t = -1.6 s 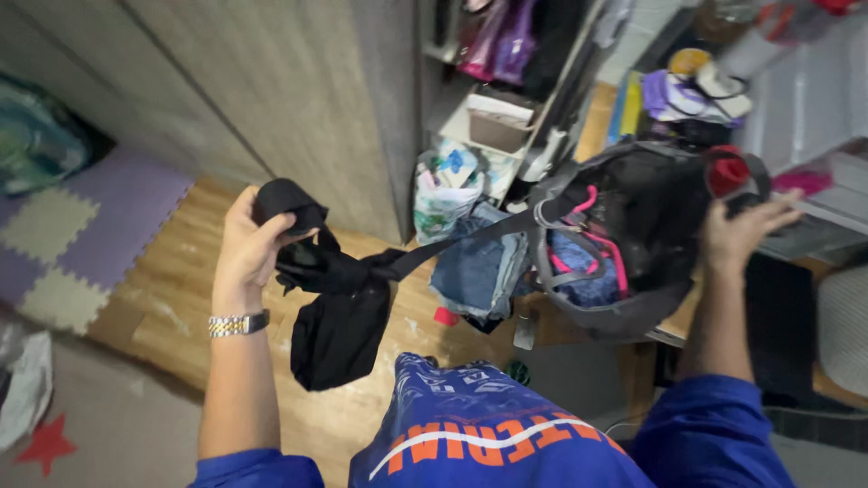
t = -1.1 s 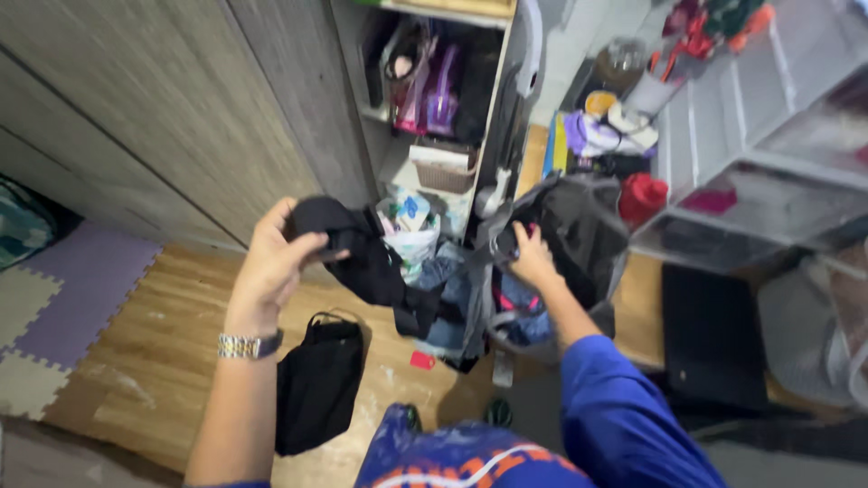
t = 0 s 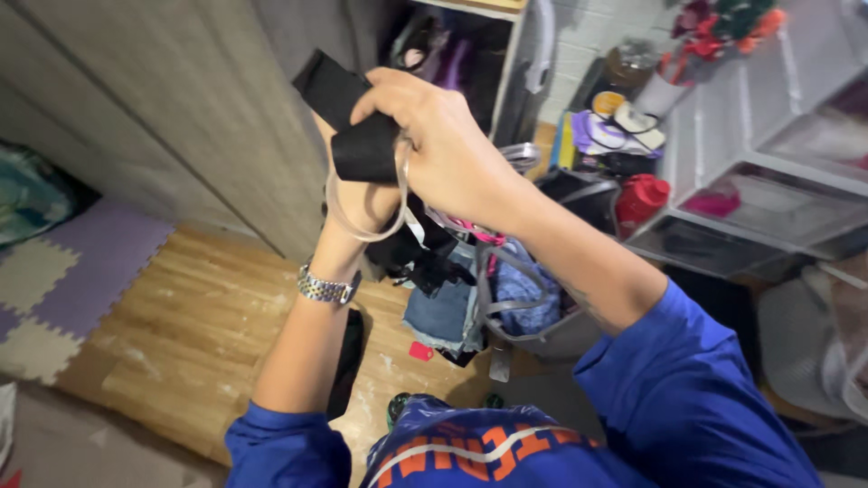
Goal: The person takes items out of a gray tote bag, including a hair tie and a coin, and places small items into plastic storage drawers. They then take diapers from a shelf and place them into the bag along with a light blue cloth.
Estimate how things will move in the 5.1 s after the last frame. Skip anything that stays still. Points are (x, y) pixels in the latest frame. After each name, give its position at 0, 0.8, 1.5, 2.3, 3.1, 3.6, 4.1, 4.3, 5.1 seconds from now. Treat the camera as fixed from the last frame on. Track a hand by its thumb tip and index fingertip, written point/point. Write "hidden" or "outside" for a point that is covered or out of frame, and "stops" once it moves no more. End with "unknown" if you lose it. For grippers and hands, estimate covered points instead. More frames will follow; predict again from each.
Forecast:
gray tote bag: (549, 278) (564, 261) (568, 248) (553, 256) (552, 274) (589, 265) (575, 268) (567, 271) (577, 256)
black garment bundle with pink and clear straps: (380, 183) (135, 276) (342, 304) stops
light blue plastic mailer bag: hidden hidden hidden hidden hidden hidden (530, 262) (530, 262) (517, 289)
left hand: (424, 159)/(416, 142) (144, 235)/(103, 198) (280, 310)/(280, 312) (486, 262)/(488, 248) (478, 257)/(487, 247) (526, 250)/(536, 242) (459, 212)/(466, 208) (444, 250)/(452, 233) (514, 273)/(510, 268)
right hand: (411, 140)/(364, 113) (500, 284)/(500, 240) (516, 293)/(537, 245) (553, 265)/(575, 232) (673, 260)/(648, 262) (697, 270)/(671, 275) (715, 291)/(685, 286) (696, 287)/(667, 284) (683, 263)/(699, 253)

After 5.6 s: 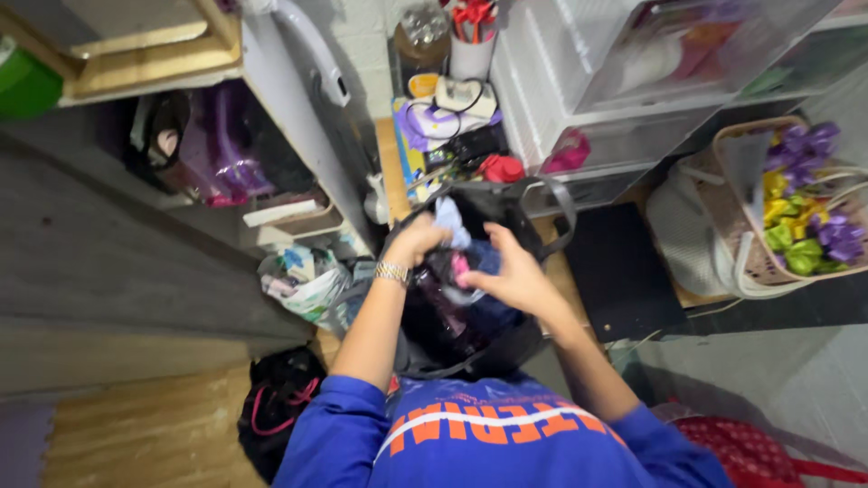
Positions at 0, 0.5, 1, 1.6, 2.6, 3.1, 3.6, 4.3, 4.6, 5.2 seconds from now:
light blue plastic mailer bag: (452, 233) (473, 208) (409, 173) (407, 174) (130, 303) (230, 278) (475, 172) (573, 158) (506, 192) (631, 199)
blue patterned cloth: (491, 291) (491, 291) (491, 291) (475, 271) (312, 289) (333, 360) stops
left hand: (455, 232)/(453, 226) (458, 239)/(451, 205) (391, 212)/(390, 189) (384, 212)/(387, 188) (111, 371)/(113, 334) (207, 327)/(209, 304) (332, 383)/(311, 333) (458, 282)/(469, 285) (465, 284)/(454, 283) (352, 354)/(366, 289)
right hand: (468, 274)/(489, 229) (499, 236)/(495, 200) (493, 257)/(522, 227) (485, 290)/(488, 241) (304, 278)/(293, 271) (311, 240)/(301, 247) (482, 197)/(485, 164) (572, 197)/(587, 169) (545, 237)/(532, 205) (642, 216)/(652, 197)

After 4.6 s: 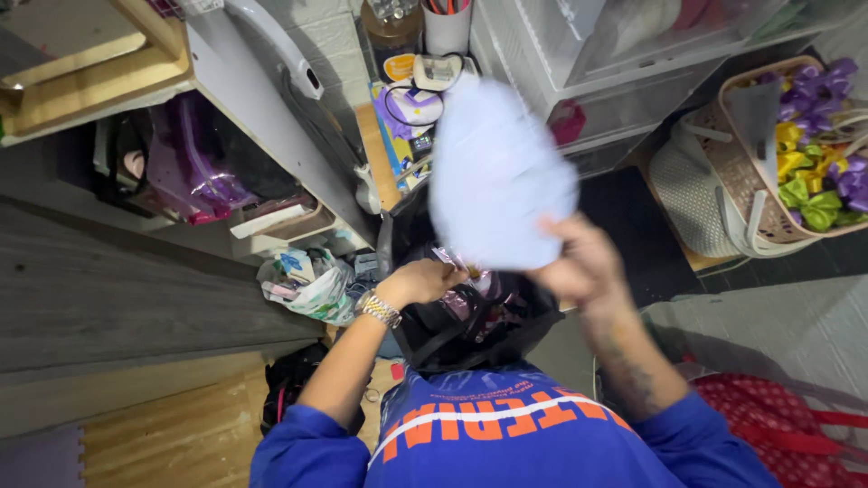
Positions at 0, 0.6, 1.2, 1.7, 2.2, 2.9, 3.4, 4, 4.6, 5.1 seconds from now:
light blue plastic mailer bag: (499, 176) (633, 166) (626, 176) (629, 197) (625, 180) (621, 183) (622, 196) (621, 198) (618, 190) (617, 191)
white plastic fork: hidden hidden hidden hidden (456, 264) hidden hidden hidden (429, 272) (472, 252)
left hand: (467, 273)/(456, 272) (361, 356)/(367, 289) (470, 271)/(470, 259) (480, 283)/(483, 283) (444, 265)/(458, 254) (447, 257)/(444, 258) (437, 285)/(440, 280) (422, 290)/(420, 292) (432, 282)/(432, 281) (428, 271)/(423, 272)
right hand: (545, 221)/(528, 187) (645, 184)/(654, 161) (615, 206)/(664, 177) (618, 228)/(666, 201) (617, 209)/(665, 178) (609, 210)/(656, 180) (611, 225)/(659, 196) (609, 225)/(656, 196) stops

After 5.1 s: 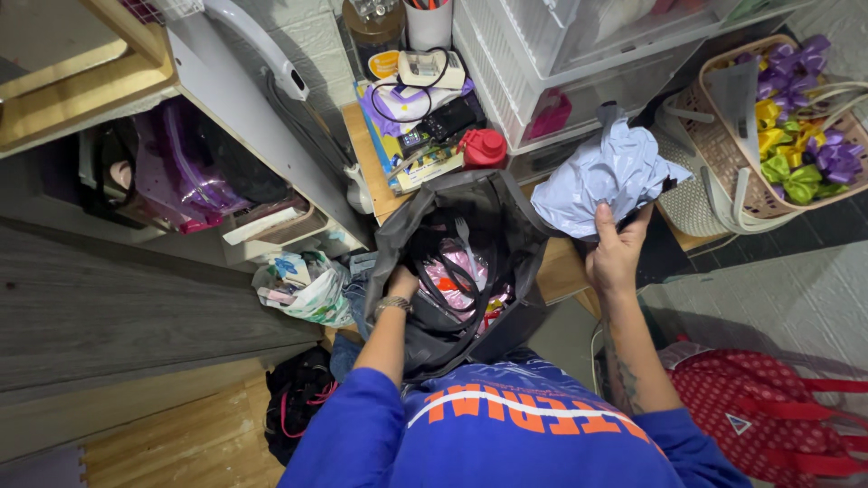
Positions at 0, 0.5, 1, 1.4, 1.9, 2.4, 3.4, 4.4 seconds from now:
light blue plastic mailer bag: (606, 176) (616, 182) (608, 183) (609, 180) (604, 178) (597, 161) (615, 152) (619, 171)
small pink hair tie: hidden hidden hidden hidden (455, 235) outside hidden hidden
left hand: (424, 267)/(418, 268) (442, 276)/(435, 277) (454, 231)/(456, 222) (452, 240)/(457, 235) (464, 247)/(469, 240) (532, 21)/(530, 3) (476, 267)/(488, 262) (448, 288)/(437, 273)
right hand: (600, 206)/(640, 174) (605, 214)/(644, 179) (600, 214)/(634, 180) (601, 211)/(632, 177) (600, 206)/(629, 172) (591, 184)/(616, 151) (599, 179)/(637, 147) (604, 205)/(647, 174)

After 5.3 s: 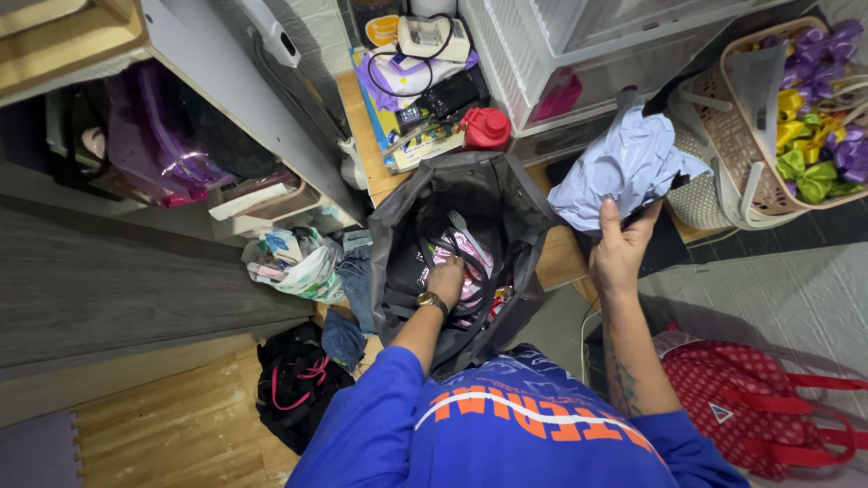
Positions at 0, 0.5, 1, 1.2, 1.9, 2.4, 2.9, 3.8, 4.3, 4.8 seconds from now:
light blue plastic mailer bag: (624, 165) (580, 151) (609, 124) (522, 177) (512, 195) (569, 140) (615, 126) (613, 138) (554, 131) (458, 127)
orange hair clip: (429, 256) (420, 244) (385, 210) (389, 185) outside outside stops
white plastic fork: (464, 233) (464, 233) (464, 233) (464, 233) (464, 233) (464, 233) (464, 233) (446, 232) (452, 228) (434, 252)
left hand: (462, 275)/(460, 261) (422, 242)/(421, 241) (383, 208)/(388, 204) (384, 180)/(390, 173) outside outside (463, 267)/(469, 259) (460, 258)/(457, 243) (461, 242)/(463, 249) (444, 244)/(438, 252)
right hand: (605, 202)/(651, 170) (579, 216)/(596, 176) (632, 200)/(612, 156) (563, 209)/(557, 173) (542, 224)/(542, 184) (571, 187)/(603, 154) (610, 186)/(654, 158) (610, 202)/(650, 173) (557, 186)/(578, 153) (476, 179)/(481, 160)

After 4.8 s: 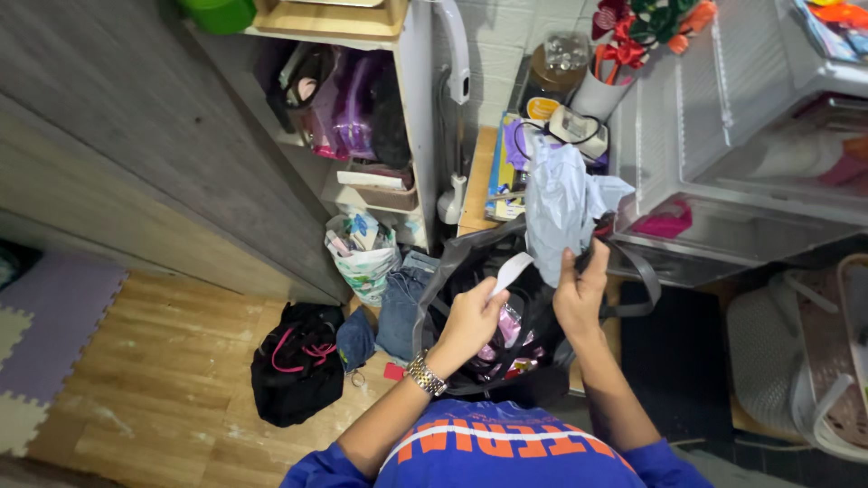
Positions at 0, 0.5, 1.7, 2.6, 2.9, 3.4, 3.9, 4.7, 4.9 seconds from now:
light blue plastic mailer bag: (567, 203) (549, 208) (580, 252) (518, 260) (483, 246) (431, 251) (411, 259) (477, 211) (516, 225)
white plastic fork: (509, 275) (275, 341) hidden hidden hidden hidden hidden hidden hidden
pink item in clear plastic wrap: (502, 329) (502, 329) (502, 329) (502, 329) (502, 329) (488, 326) (480, 343) (570, 308) (631, 320)
left hand: (506, 289)/(496, 294) (298, 363)/(294, 364) (427, 314)/(427, 286) (479, 279)/(495, 266) (450, 254)/(466, 231) (395, 272)/(404, 239) (377, 277)/(380, 247) (450, 212)/(460, 190) (482, 216)/(494, 195)
right hand: (561, 252)/(573, 239) (561, 233)/(568, 215) (595, 284)/(605, 264) (567, 284)/(563, 277) (544, 279)/(533, 273) (500, 312)/(516, 284) (487, 326)/(497, 315) (620, 315)/(625, 297) (676, 341)/(681, 309)

